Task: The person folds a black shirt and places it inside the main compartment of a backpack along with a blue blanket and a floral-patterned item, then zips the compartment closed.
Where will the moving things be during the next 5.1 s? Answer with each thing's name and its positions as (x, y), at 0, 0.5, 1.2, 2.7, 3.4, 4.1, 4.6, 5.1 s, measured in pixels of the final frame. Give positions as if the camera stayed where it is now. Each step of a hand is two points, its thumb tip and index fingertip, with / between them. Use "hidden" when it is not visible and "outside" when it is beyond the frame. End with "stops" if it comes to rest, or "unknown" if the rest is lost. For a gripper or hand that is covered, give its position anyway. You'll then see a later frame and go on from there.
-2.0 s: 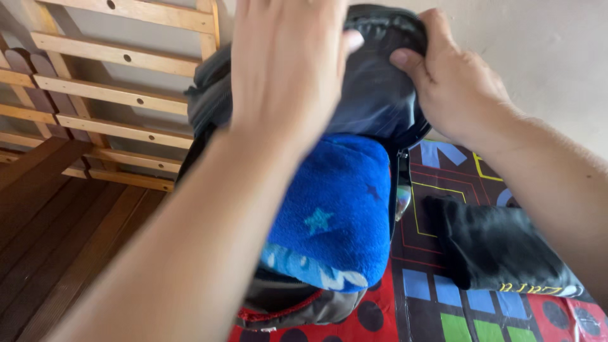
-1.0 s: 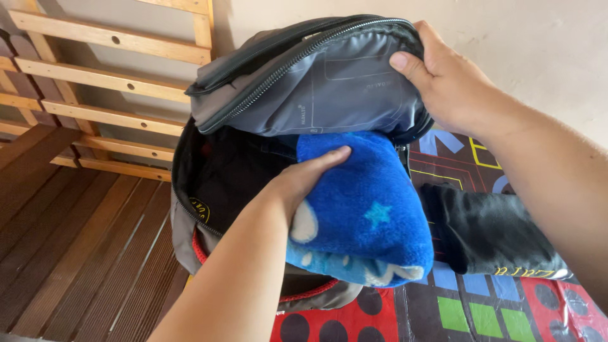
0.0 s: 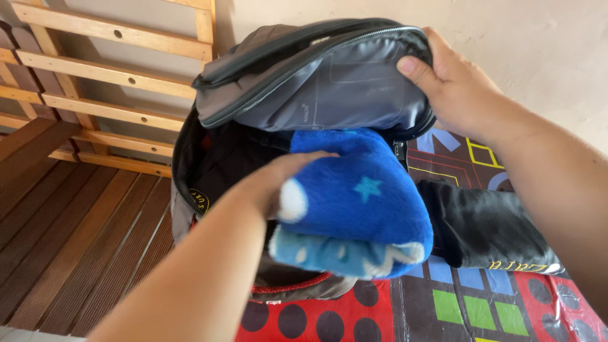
brown backpack: (299, 157) (312, 156) (329, 155) (336, 165) (338, 170) (336, 153) (356, 174) (354, 166)
blue star-patterned blanket: (350, 201) (312, 183) (345, 203) (350, 198) (331, 248) (319, 240) (307, 231) (307, 231)
left hand: (337, 154)/(343, 169) (330, 142)/(335, 103) (383, 175)/(383, 151) (369, 195)/(334, 145) (312, 150)/(306, 142) (359, 272)/(303, 287) unknown

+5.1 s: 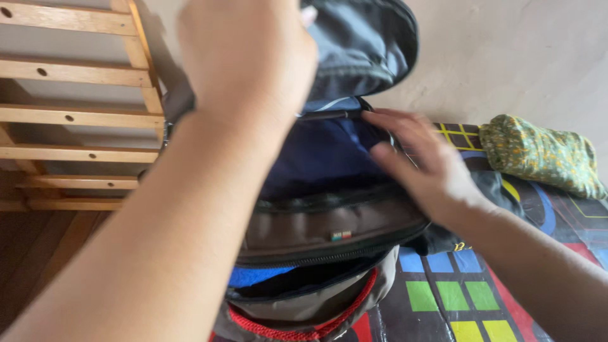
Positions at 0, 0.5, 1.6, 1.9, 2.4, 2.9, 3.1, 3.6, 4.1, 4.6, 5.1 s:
brown backpack: (309, 181) (291, 181) (295, 181) (327, 183) (345, 184) (341, 194) (334, 207) (314, 170) (316, 180) (314, 176) (317, 184)
blue star-patterned blanket: (257, 276) (257, 276) (257, 276) (257, 276) (257, 276) (257, 276) (257, 276) (257, 276) (334, 197) (312, 207) (292, 184)
left hand: (310, 17)/(300, 16) (322, 205)/(323, 146) (210, 187)/(198, 167) (219, 182)/(222, 167) (245, 213)/(239, 187) (236, 204)/(253, 147) (302, 213)/(316, 191) (288, 76)/(269, 50) (300, 169)/(268, 142) (398, 242)/(388, 189) (378, 189)/(386, 158)
right hand: (384, 160)/(378, 126) (362, 214)/(361, 194) (389, 199)/(372, 203) (391, 215)/(380, 201) (478, 215)/(472, 193) (468, 83)/(476, 90) (441, 81)/(439, 73) (395, 108)/(357, 108) (404, 110)/(364, 116) (415, 98)/(366, 104) (404, 96)/(364, 101)

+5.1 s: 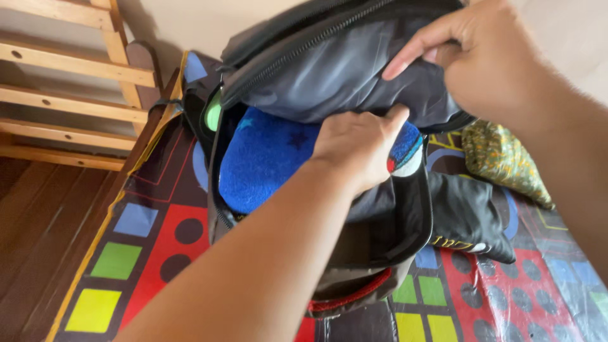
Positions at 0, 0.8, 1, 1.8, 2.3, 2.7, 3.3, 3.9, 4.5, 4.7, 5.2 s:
brown backpack: (323, 152) (320, 152) (321, 152) (322, 147) (320, 146) (323, 149) (309, 159) (325, 150) (326, 147) stops
blue star-patterned blanket: (295, 152) (331, 178) (335, 175) (349, 175) (317, 176) (337, 181) (325, 190) (325, 190) hidden hidden hidden
left hand: (377, 167)/(388, 139) (299, 142)/(273, 120) (275, 129)/(248, 117) (306, 146)/(292, 137) (383, 213)/(402, 187) (316, 162)/(304, 121) (265, 159)/(272, 170) (222, 120)/(223, 110) (246, 101)/(240, 98) (242, 98)/(242, 95) (234, 102)/(231, 99)
right hand: (423, 72)/(383, 71) (420, 72)/(377, 77) (415, 78)/(374, 85) (401, 87)/(373, 88) (394, 109)/(369, 108) (388, 114)/(366, 111) (389, 121)/(372, 119) (341, 188)/(327, 159) (300, 210)/(303, 138) (301, 209)/(303, 137) (302, 214)/(306, 151)

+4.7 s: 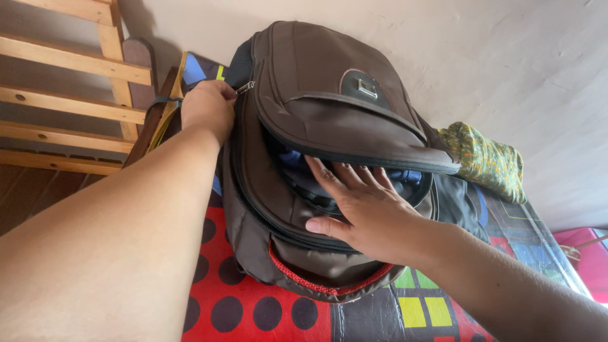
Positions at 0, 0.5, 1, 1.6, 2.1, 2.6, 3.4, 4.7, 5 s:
brown backpack: (328, 157) (332, 159) (338, 159) (330, 156) (331, 160) (334, 162) (344, 162) (355, 157) (354, 158)
left hand: (233, 100)/(233, 97) (227, 105)/(223, 102) (218, 148)/(215, 141) (218, 146)/(217, 141) (212, 194)/(210, 185) (222, 232)/(217, 227) (289, 289)/(283, 295) (375, 253)/(376, 240) (348, 242)/(360, 228)
right hand: (308, 227)/(309, 151) (310, 233)/(312, 164) (311, 234)/(313, 163) (333, 205)/(309, 140) (323, 212)/(300, 139) (307, 226)/(305, 144) (308, 259)/(316, 157) (367, 276)/(381, 264) (365, 266)/(363, 253)

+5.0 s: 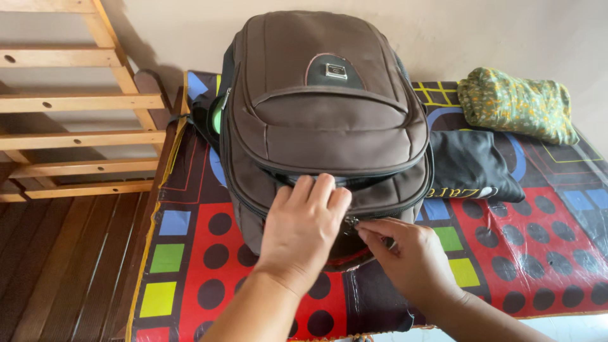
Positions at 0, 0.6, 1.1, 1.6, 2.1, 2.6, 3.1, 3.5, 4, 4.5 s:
brown backpack: (325, 138) (323, 138) (320, 138) (320, 137) (319, 136) (322, 137) (312, 137) stops
left hand: (330, 214)/(337, 199) (328, 215)/(332, 207) (333, 218)/(337, 202) (340, 219)/(342, 200) (342, 219)/(345, 206) (338, 226)/(345, 212) (351, 229)/(344, 210) (339, 218)/(341, 208) (347, 222)/(344, 203) (333, 216)/(339, 208)
right hand: (361, 235)/(361, 224) (352, 221)/(344, 233) (370, 244)/(379, 214) (352, 244)/(365, 221) (354, 233)/(376, 237) (357, 234)/(375, 227) (363, 227)/(376, 225) (359, 234)/(369, 221) (358, 222)/(377, 224) (365, 230)/(376, 228)

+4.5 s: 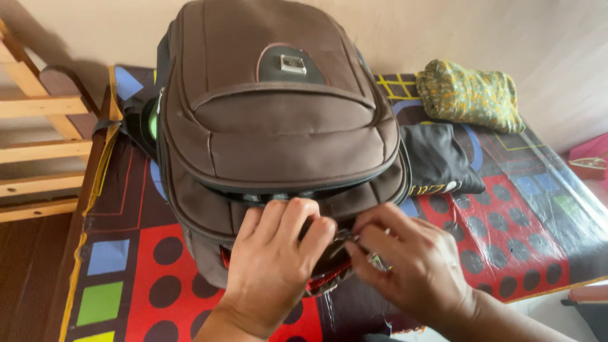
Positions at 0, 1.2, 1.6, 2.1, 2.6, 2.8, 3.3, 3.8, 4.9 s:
brown backpack: (283, 138) (270, 142) (274, 141) (276, 141) (277, 144) (278, 145) (303, 153) (211, 156) (211, 156)
green floral folded cloth: (468, 95) (468, 95) (468, 95) (468, 95) (468, 95) (468, 95) (468, 95) (468, 95) (454, 111)
left hand: (316, 236)/(323, 226) (383, 218)/(394, 200) (385, 219)/(399, 199) (394, 216)/(396, 201) (388, 217)/(392, 205) (384, 217)/(391, 205) (430, 217)/(430, 213) (461, 161)/(459, 153) (432, 122)/(420, 124)
right hand: (353, 247)/(366, 246) (408, 220)/(417, 215) (418, 171)/(418, 162) (399, 126)/(397, 121) (389, 110)/(399, 110) (388, 107)/(398, 110) (413, 101)/(413, 113) (469, 121)/(456, 134) (495, 134)/(475, 149)

